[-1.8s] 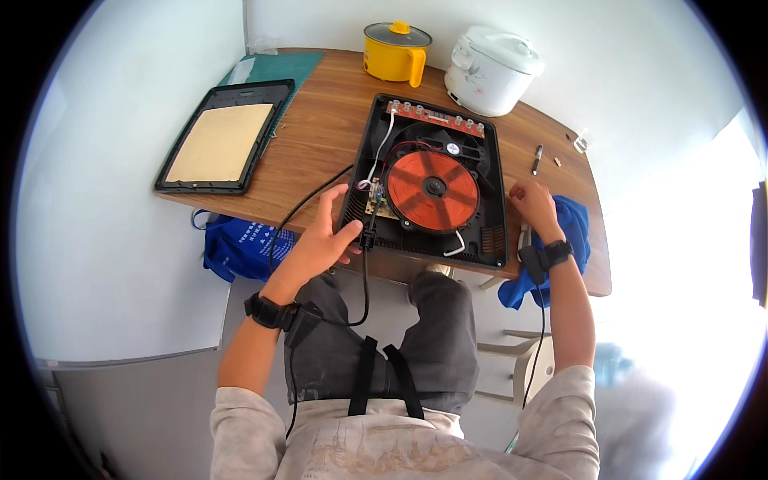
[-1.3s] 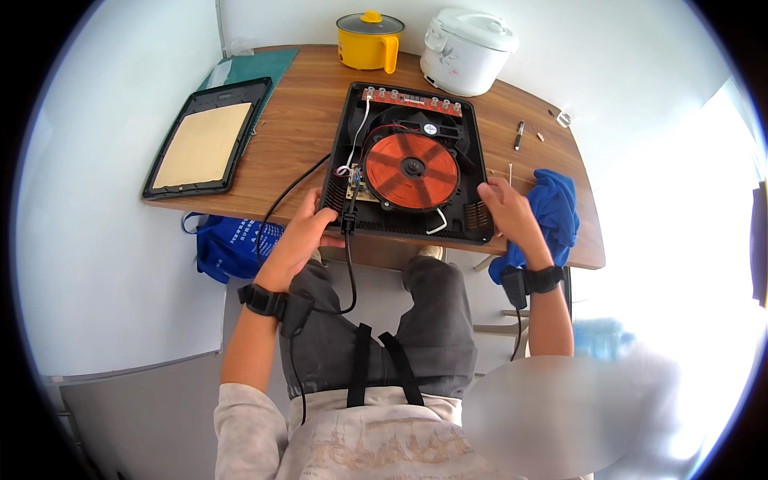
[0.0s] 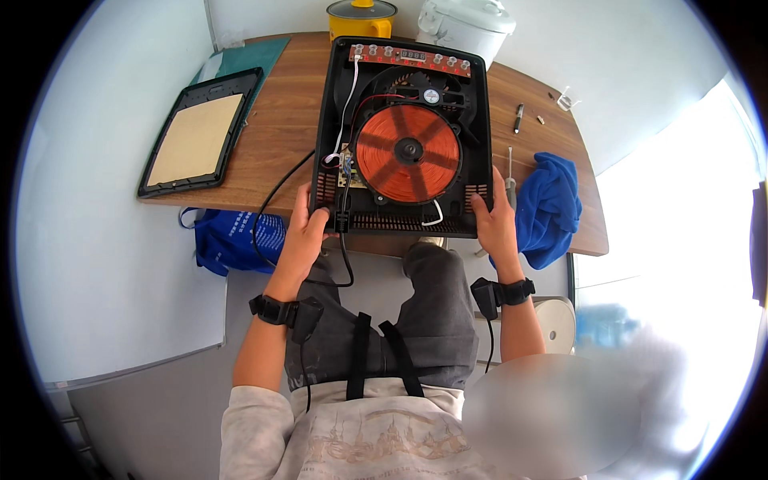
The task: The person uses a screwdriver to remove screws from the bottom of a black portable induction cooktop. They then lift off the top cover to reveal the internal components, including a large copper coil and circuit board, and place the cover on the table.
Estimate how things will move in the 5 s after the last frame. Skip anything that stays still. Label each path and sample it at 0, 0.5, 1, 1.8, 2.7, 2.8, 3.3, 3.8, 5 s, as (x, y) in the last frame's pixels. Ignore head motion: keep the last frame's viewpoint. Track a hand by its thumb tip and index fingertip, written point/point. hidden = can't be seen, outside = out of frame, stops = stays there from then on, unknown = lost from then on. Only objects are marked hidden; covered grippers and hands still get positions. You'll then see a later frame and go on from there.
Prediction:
left hand: (323, 209)/(321, 183) (323, 206)/(322, 183) (324, 200)/(326, 184) (324, 200)/(326, 187) (343, 236)/(338, 219) (406, 273)/(409, 265) (466, 232)/(477, 229) stops
right hand: (477, 196)/(493, 165) (476, 195)/(487, 164) (472, 195)/(480, 167) (495, 183)/(497, 176) (502, 206)/(514, 205) (502, 203)/(514, 202) (488, 221)/(488, 216) (481, 218)/(486, 214) (516, 209)/(525, 198)

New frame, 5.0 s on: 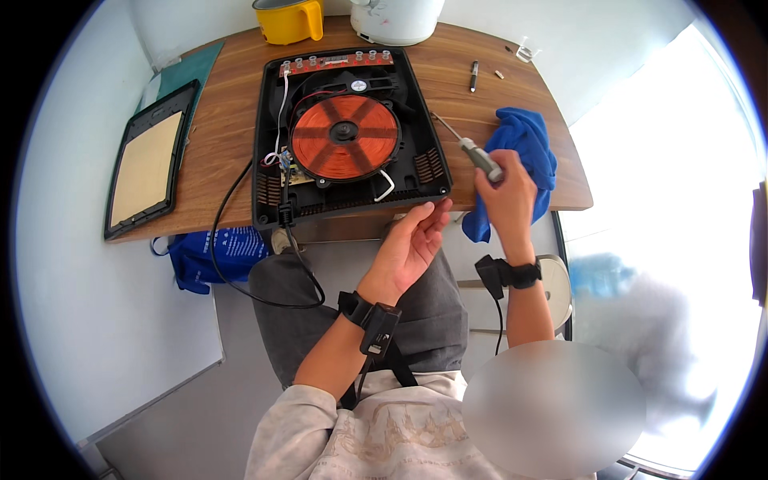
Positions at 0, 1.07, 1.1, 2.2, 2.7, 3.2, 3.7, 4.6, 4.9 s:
gray-handled screwdriver: (468, 146) (543, 184) (540, 188) (497, 256) (497, 273) (562, 232) (516, 173) (500, 173) (503, 175)
left hand: (426, 204)/(441, 200) (433, 211)/(444, 195) (430, 210)/(441, 193) (213, 142)/(213, 142) (215, 143)/(213, 132) (388, 267)/(388, 255) (433, 201)/(447, 196) stops
right hand: (481, 171)/(490, 157) (616, 184)/(593, 164) (618, 191)/(594, 168) (578, 224)/(545, 208) (568, 236)/(538, 223) (576, 193)/(574, 204) (537, 118)/(537, 135) (515, 121)/(521, 139) (520, 128)/(526, 145)

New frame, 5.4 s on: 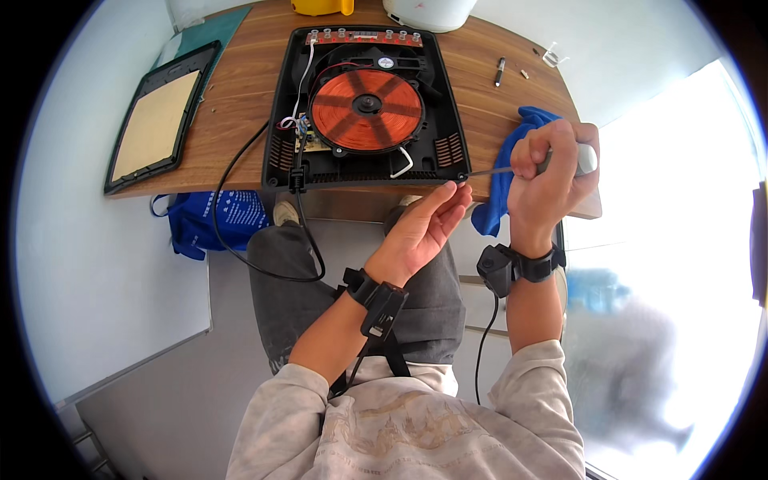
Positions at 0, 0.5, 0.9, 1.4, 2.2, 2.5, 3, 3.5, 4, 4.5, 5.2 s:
gray-handled screwdriver: (530, 166) (529, 165) (534, 166) (529, 164) (528, 164) (531, 164) (557, 158) (509, 47) (486, 81) (472, 84) (420, 69)
small silver screw: hidden hidden hidden hidden hidden hidden hidden (315, 68) (346, 61) (341, 70) (341, 66)
left hand: (448, 185)/(459, 186) (448, 185)/(459, 186) (451, 189)/(461, 186) (452, 187)/(462, 182) (455, 187)/(463, 183) (455, 185)/(463, 186) (402, 245)/(399, 258) (312, 62)/(306, 66) (343, 60)/(341, 61) (335, 68)/(336, 66) (334, 66)/(335, 64)
right hand: (559, 122)/(556, 140) (556, 118)/(555, 137) (562, 123)/(561, 142) (556, 119)/(556, 137) (554, 119)/(552, 136) (556, 120)/(556, 138) (597, 129)/(593, 136) (553, 26)/(514, 32) (513, 49)/(488, 57) (507, 51)/(485, 61) (417, 76)/(412, 63)

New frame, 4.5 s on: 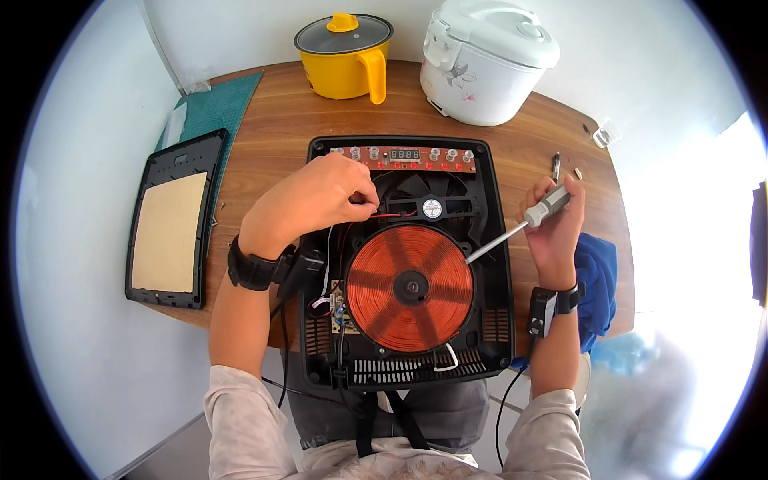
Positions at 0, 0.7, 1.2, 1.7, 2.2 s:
gray-handled screwdriver: (527, 222) (470, 205) (464, 210) (467, 201) (466, 202)
right hand: (571, 177)/(545, 193) (466, 216)/(460, 193) (456, 220)/(452, 197) stops

